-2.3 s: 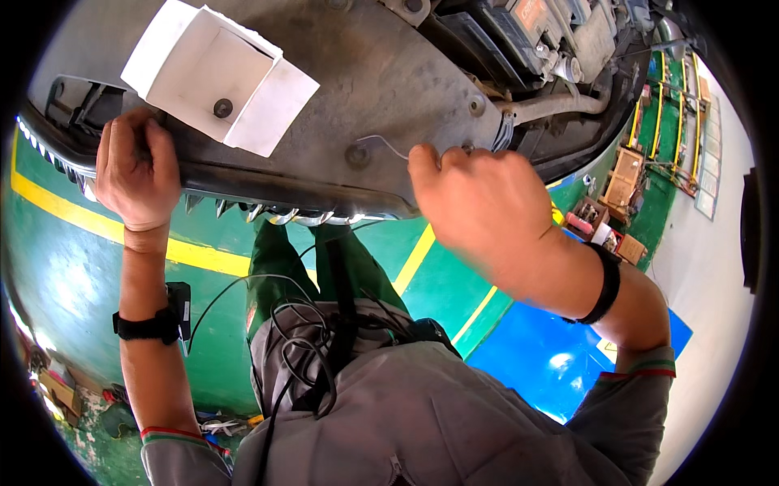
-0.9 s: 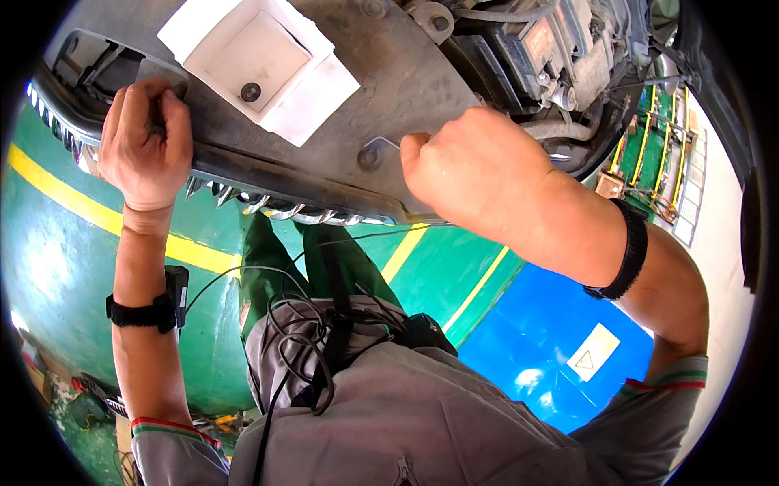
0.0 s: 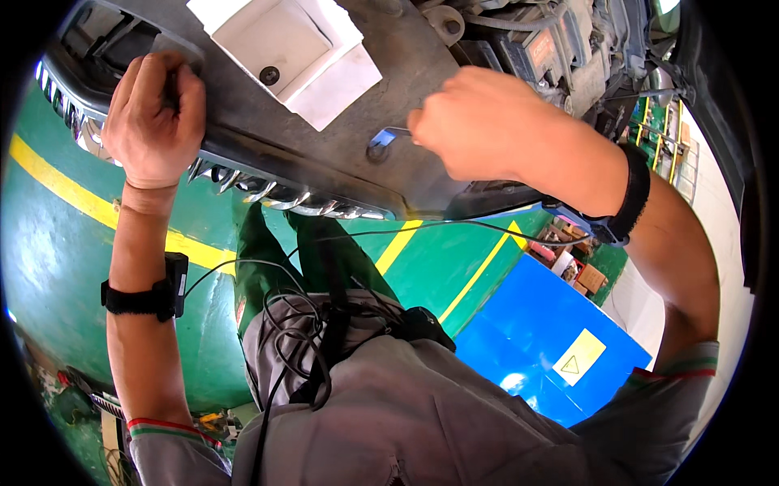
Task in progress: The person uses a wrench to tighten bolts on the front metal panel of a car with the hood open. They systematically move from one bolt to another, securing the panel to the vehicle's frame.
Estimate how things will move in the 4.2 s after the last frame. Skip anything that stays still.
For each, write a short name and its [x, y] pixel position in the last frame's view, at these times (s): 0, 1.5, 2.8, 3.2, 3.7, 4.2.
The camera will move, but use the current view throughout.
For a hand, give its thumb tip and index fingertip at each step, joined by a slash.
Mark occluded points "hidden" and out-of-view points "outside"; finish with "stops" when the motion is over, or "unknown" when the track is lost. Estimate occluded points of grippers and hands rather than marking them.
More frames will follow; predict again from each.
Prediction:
forked metal pry tool: [402, 131] [392, 136] [438, 174] [418, 205] [419, 206] [416, 215]
left hand: [183, 68]/[186, 63] [180, 65]/[182, 63] [184, 62]/[184, 60] [196, 66]/[196, 65] [219, 142]/[214, 141] [365, 163]/[382, 147]
right hand: [452, 141]/[448, 135] [450, 137]/[445, 136] [445, 180]/[457, 204] [419, 203]/[408, 220] [409, 187]/[393, 192] [406, 194]/[390, 203]

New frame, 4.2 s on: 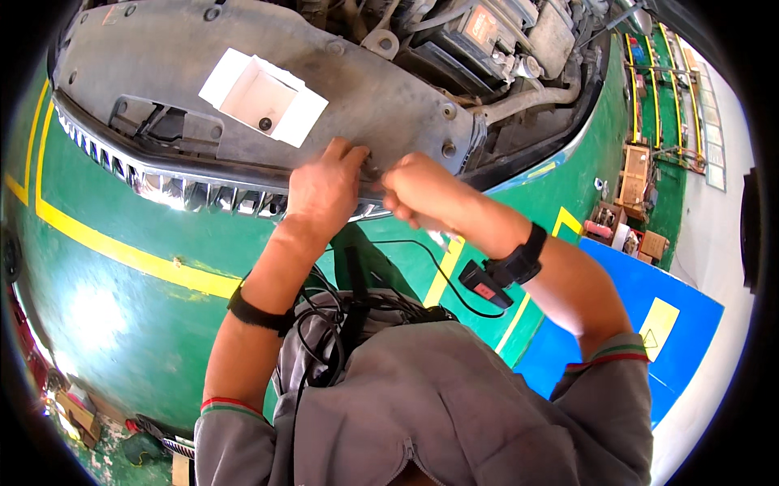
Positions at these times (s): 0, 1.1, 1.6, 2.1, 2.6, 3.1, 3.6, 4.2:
forked metal pry tool: [402, 198] [403, 198] [460, 163] [443, 162] [431, 177] [418, 196] [430, 171] [429, 169]
black plastic push clip: [366, 162] [350, 155] hidden hidden hidden [352, 156] [344, 158] [341, 157]
left hand: [352, 168]/[361, 153] [347, 163]/[349, 149] [341, 159]/[342, 147] stops
right hand: [386, 182]/[379, 195] [401, 205]/[394, 215] [454, 171]/[442, 166] [423, 157]/[429, 151] [409, 174]/[410, 165] [402, 187]/[400, 179] [422, 166]/[416, 163] [424, 161]/[414, 160]

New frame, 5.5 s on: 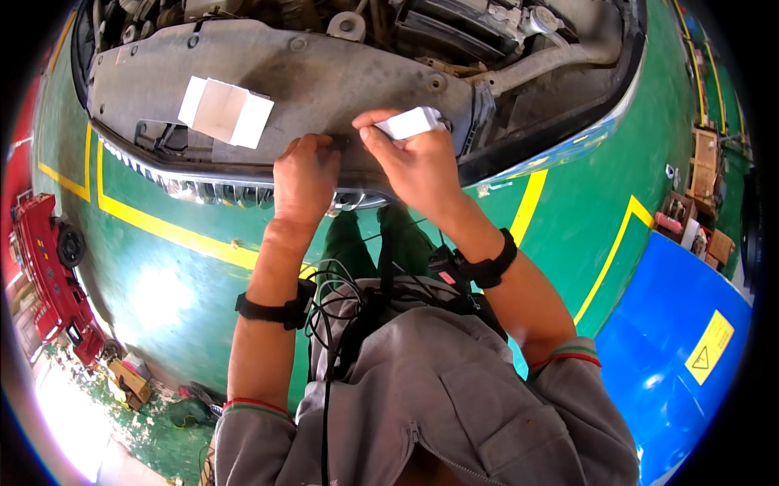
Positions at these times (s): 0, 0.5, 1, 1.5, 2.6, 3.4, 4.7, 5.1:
forked metal pry tool: [396, 126] [378, 72] [376, 74] [388, 99] [489, 155] [545, 287] [539, 295] [524, 328]
black plastic push clip: hidden [333, 145] [333, 144] [336, 146] [204, 138] [234, 99] hidden hidden
small crumpled plastic bag: hidden hidden hidden [334, 211] [224, 202] [222, 161] [275, 382] [274, 382]
left hand: [331, 152]/[324, 141] [334, 154]/[328, 144] [333, 153]/[327, 144] [330, 154]/[325, 146] [211, 140]/[206, 129] [230, 105]/[232, 88] [265, 360]/[264, 359] [263, 362]/[262, 362]
right hand: [368, 132]/[363, 126] [360, 81]/[352, 83] [358, 83]/[351, 83] [375, 94]/[369, 96] [510, 140]/[500, 134] [565, 283]/[560, 273] [552, 282]/[548, 282] [540, 317]/[532, 317]

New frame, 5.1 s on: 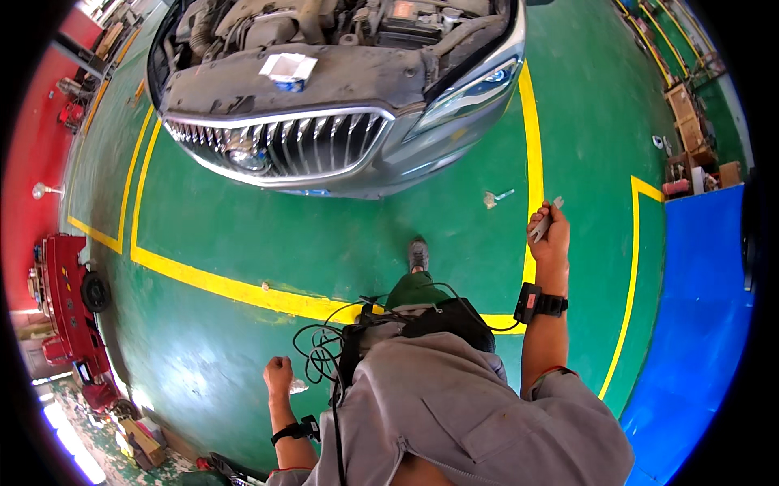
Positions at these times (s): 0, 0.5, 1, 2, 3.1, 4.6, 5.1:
forked metal pry tool: [545, 222] [522, 266] [514, 283] [544, 267] [537, 268] [344, 68] [341, 58]
small crumpled plastic bag: [297, 386] [337, 447] [335, 423] [348, 410] [311, 415] [226, 99] hidden
left hand: [286, 358]/[285, 362] [332, 433]/[333, 434] [326, 408]/[329, 406] [339, 398]/[340, 397] [308, 400]/[309, 400] [228, 75]/[225, 80] [234, 74]/[232, 77]
right hand: [553, 203]/[545, 203] [528, 241]/[518, 246] [519, 256]/[508, 264] [547, 240]/[538, 245] [546, 245]/[533, 243] [338, 62]/[338, 72] [340, 54]/[339, 66]

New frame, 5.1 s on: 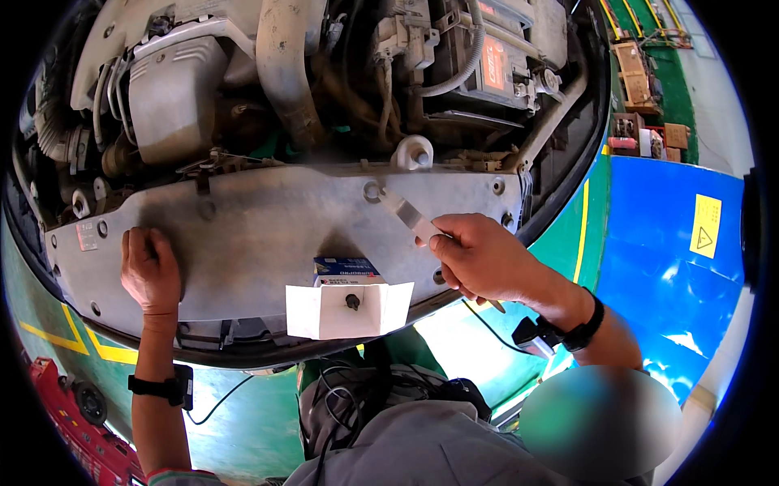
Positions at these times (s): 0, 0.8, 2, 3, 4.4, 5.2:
forked metal pry tool: [436, 241] [436, 243] [422, 244] [428, 233] [448, 220] [433, 241]
right hand: [440, 242]/[428, 252] [424, 234]/[417, 251] [417, 230]/[400, 255] [419, 225]/[420, 249] [406, 201]/[409, 223] [415, 221]/[421, 249]

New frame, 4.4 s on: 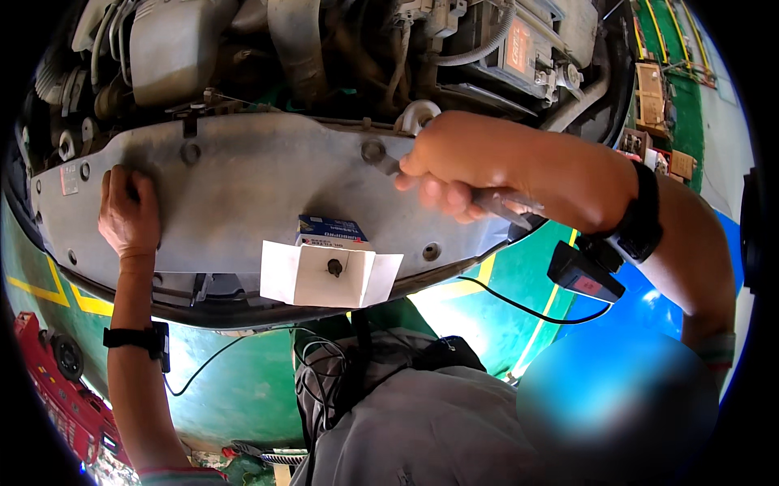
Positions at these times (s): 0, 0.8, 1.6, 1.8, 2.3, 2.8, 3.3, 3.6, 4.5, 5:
forked metal pry tool: [448, 192] [429, 213] [428, 215] [422, 215] [414, 205] [441, 226] [469, 273] [498, 301] [285, 335] [217, 244]
small open cardboard box: [331, 266] [331, 266] [331, 266] [331, 266] [331, 266] [331, 266] [345, 275] [353, 229] [372, 233] [372, 233]
black plastic push clip: [372, 152] [372, 152] [372, 152] [372, 152] [376, 151] [360, 148] [341, 273] hidden hidden hidden
left hand: [134, 172]/[131, 180] [135, 171]/[132, 180] [136, 170]/[132, 181] [138, 166]/[132, 174] [365, 158]/[380, 139] [354, 168]/[367, 147] [317, 253]/[319, 210] [315, 205]/[299, 197] [89, 206]/[87, 206] [86, 199]/[83, 201]
right hand: [405, 165]/[405, 190] [412, 189]/[415, 220] [403, 186]/[409, 221] [405, 188]/[409, 222] [398, 193]/[399, 212] [431, 221]/[428, 236] [465, 271]/[457, 278] [496, 297]/[483, 292] [278, 331]/[270, 326] [204, 228]/[208, 237]

